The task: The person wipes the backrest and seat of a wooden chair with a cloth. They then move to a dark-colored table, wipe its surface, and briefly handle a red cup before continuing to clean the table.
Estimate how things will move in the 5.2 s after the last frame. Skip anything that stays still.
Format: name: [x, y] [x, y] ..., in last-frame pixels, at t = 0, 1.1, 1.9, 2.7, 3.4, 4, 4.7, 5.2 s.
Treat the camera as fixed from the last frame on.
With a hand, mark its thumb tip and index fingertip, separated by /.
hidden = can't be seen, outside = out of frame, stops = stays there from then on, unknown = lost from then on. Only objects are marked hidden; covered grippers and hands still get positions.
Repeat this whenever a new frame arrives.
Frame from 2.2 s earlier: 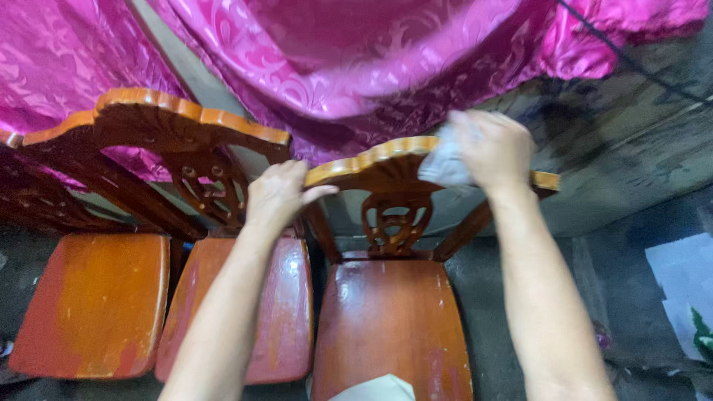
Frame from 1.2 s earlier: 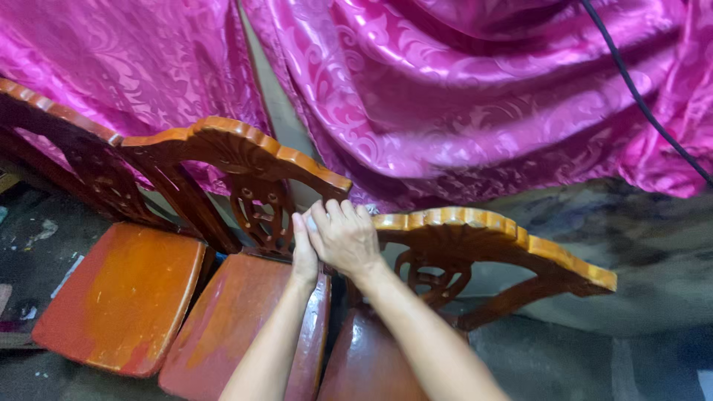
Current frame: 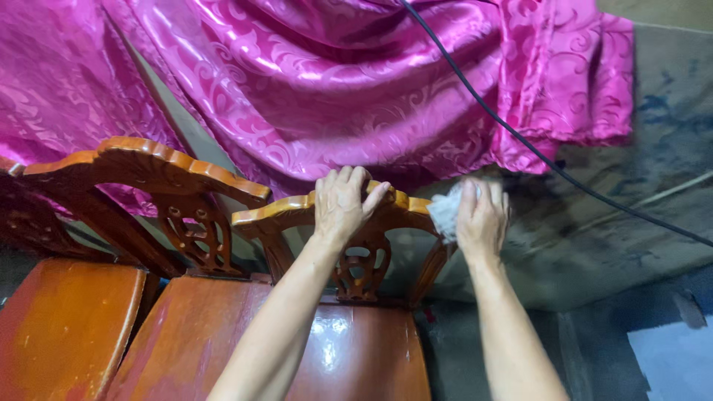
white cleaning cloth: [446, 214] [402, 201] [414, 205] [287, 201] [369, 240] [391, 240] [441, 210] [495, 238]
carved wooden chair: [360, 290] [367, 284] [349, 282] [335, 282] [346, 275] [366, 280] stops
left hand: [388, 184]/[366, 181] [368, 171]/[361, 177] [292, 220]/[260, 202] [274, 233]/[249, 196] [331, 213]/[314, 181] [379, 268]/[375, 235] [427, 219]/[423, 184] [473, 229]/[439, 180]
right hand: [461, 184]/[466, 180] [409, 159]/[414, 167] [406, 172]/[404, 186] [311, 233]/[291, 219] [366, 261]/[359, 246] [387, 263]/[379, 248] [430, 216]/[449, 187] [508, 234]/[510, 221]

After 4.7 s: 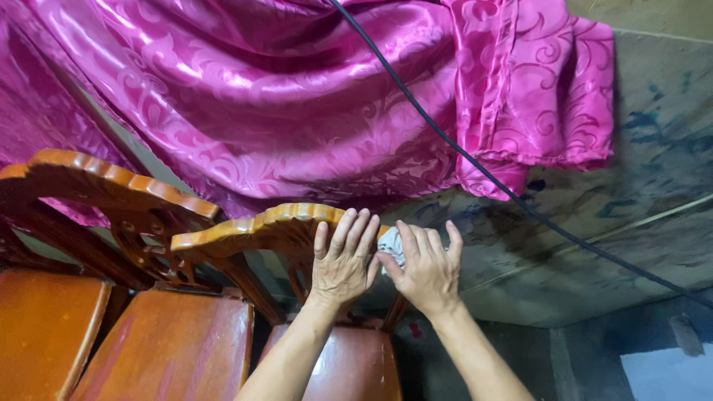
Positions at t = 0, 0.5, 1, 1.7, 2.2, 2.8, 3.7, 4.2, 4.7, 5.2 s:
white cleaning cloth: [391, 246] [460, 271] [432, 288] [419, 243] [316, 226] [203, 235] [233, 267] [217, 263] [153, 238] [295, 227]
left hand: [379, 253]/[373, 216] [432, 264]/[393, 210] [429, 265]/[394, 212] [381, 257]/[389, 222] [233, 301]/[223, 261] [174, 295]/[142, 268] [170, 303]/[152, 278] [166, 310]/[151, 284] [163, 272]/[136, 248] [267, 223]/[265, 195]
right hand: [379, 253]/[401, 221] [474, 268]/[479, 252] [470, 253]/[447, 254] [436, 211]/[435, 228] [228, 216]/[257, 213] [120, 242]/[145, 244] [225, 294]/[189, 280] [206, 286]/[179, 273] [156, 250]/[164, 230] [281, 197]/[292, 196]

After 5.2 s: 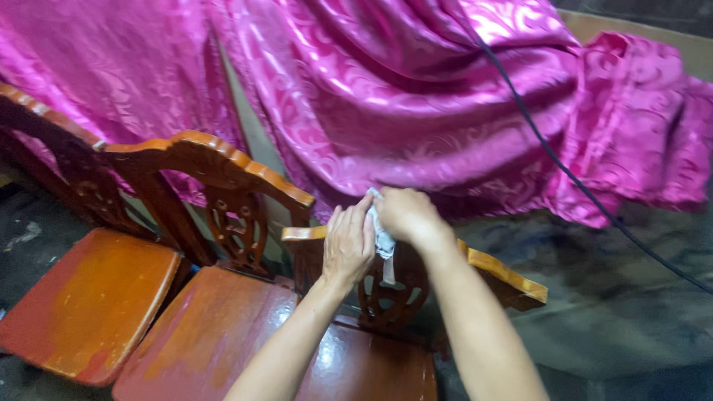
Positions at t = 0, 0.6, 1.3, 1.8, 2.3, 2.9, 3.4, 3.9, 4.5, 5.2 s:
white cleaning cloth: [381, 228] [508, 233] [466, 238] [513, 269] [586, 306] [526, 230] [436, 203] [457, 253] [415, 244] [386, 238]
carved wooden chair: [390, 313] [389, 312] [396, 309] [395, 316] [430, 331] [413, 301] [394, 298] [400, 305] [369, 312] [357, 313]
left hand: [368, 219]/[368, 195] [453, 210]/[442, 197] [434, 209]/[434, 191] [475, 245]/[439, 224] [561, 290]/[526, 255] [392, 216]/[380, 183] [347, 208]/[334, 188] [369, 233]/[345, 216] [311, 264]/[290, 241] [322, 233]/[312, 236]
right hand: [376, 199]/[381, 200] [524, 223]/[516, 214] [468, 224]/[460, 235] [515, 253]/[509, 255] [595, 292]/[586, 292] [543, 225]/[541, 229] [416, 218]/[417, 200] [433, 261]/[452, 252] [384, 250]/[425, 228] [377, 246]/[401, 234]

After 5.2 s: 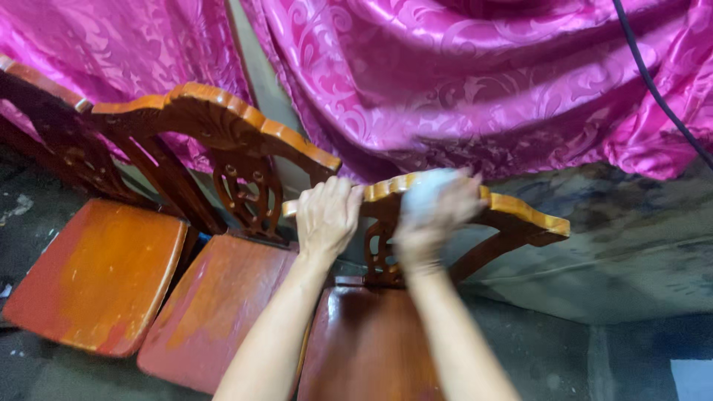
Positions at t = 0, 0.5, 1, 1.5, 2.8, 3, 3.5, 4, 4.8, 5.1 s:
white cleaning cloth: [430, 195] [408, 203] [466, 241] [453, 181] [310, 254] [315, 240] [335, 260] [394, 268] [431, 259] [457, 254]
carved wooden chair: [390, 276] [390, 270] [398, 273] [399, 283] [381, 270] [381, 270] [381, 270] [381, 270] [405, 264] [405, 272]
left hand: [361, 189]/[349, 194] [357, 182]/[349, 179] [359, 183]/[350, 180] [358, 191]/[348, 188] [265, 253]/[264, 232] [273, 256]/[273, 239] [307, 274]/[308, 264] [345, 268]/[345, 254] [392, 230]/[377, 221] [394, 237]/[377, 228]
right hand: [417, 204]/[451, 189] [409, 206]/[415, 198] [460, 246]/[498, 237] [458, 182]/[465, 167] [298, 263]/[297, 239] [290, 246]/[318, 228] [304, 256]/[325, 244] [381, 262]/[388, 249] [424, 250]/[432, 246] [458, 253]/[476, 243]

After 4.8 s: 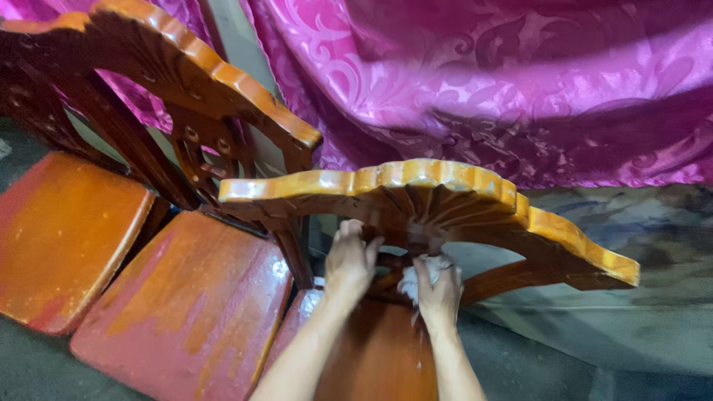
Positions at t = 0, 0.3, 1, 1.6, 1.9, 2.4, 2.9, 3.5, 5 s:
white cleaning cloth: [427, 278] [460, 279] [422, 258] [441, 244] [493, 211] [361, 199] [331, 183] [257, 168] [571, 234]
carved wooden chair: [392, 284] [392, 294] [383, 297] [356, 384] [350, 400] [354, 366] [336, 378] [299, 365] [400, 340]
left hand: [380, 240]/[363, 227] [382, 248]/[363, 235] [369, 262]/[355, 234] [359, 294]/[369, 263] [309, 274]/[311, 236] [267, 235]/[259, 208] [271, 231]/[260, 198] [139, 239]/[126, 202] [521, 262]/[538, 218]
right hand: [419, 266]/[430, 262] [461, 278]/[485, 268] [410, 268]/[407, 245] [425, 248]/[454, 230] [485, 217]/[505, 182] [283, 223]/[274, 179] [321, 193]/[314, 128] [182, 215]/[185, 179] [586, 243]/[585, 233]

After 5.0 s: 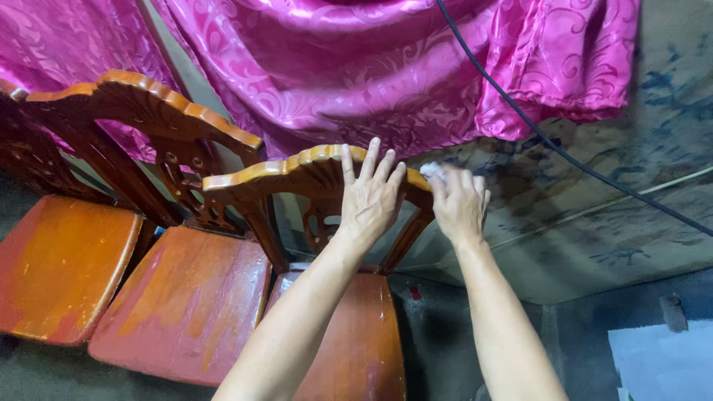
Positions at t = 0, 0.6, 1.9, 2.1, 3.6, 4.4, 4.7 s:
white cleaning cloth: [431, 172] [436, 174] [360, 156] [324, 146] [288, 158] [348, 173] [300, 165]
carved wooden chair: [334, 254] [332, 247] [291, 254] [288, 252] [286, 264] [286, 268] [292, 274]
left hand: [398, 190]/[401, 161] [391, 193]/[408, 157] [257, 174]/[254, 155] [243, 176]/[248, 150] [254, 199]/[249, 158] [274, 214]/[257, 167] [282, 224]/[265, 189]
right hand: [437, 175]/[441, 170] [437, 176]/[446, 175] [348, 141]/[361, 163] [305, 139]/[332, 136] [272, 144]/[301, 150] [353, 153]/[355, 152] [298, 189]/[286, 168]

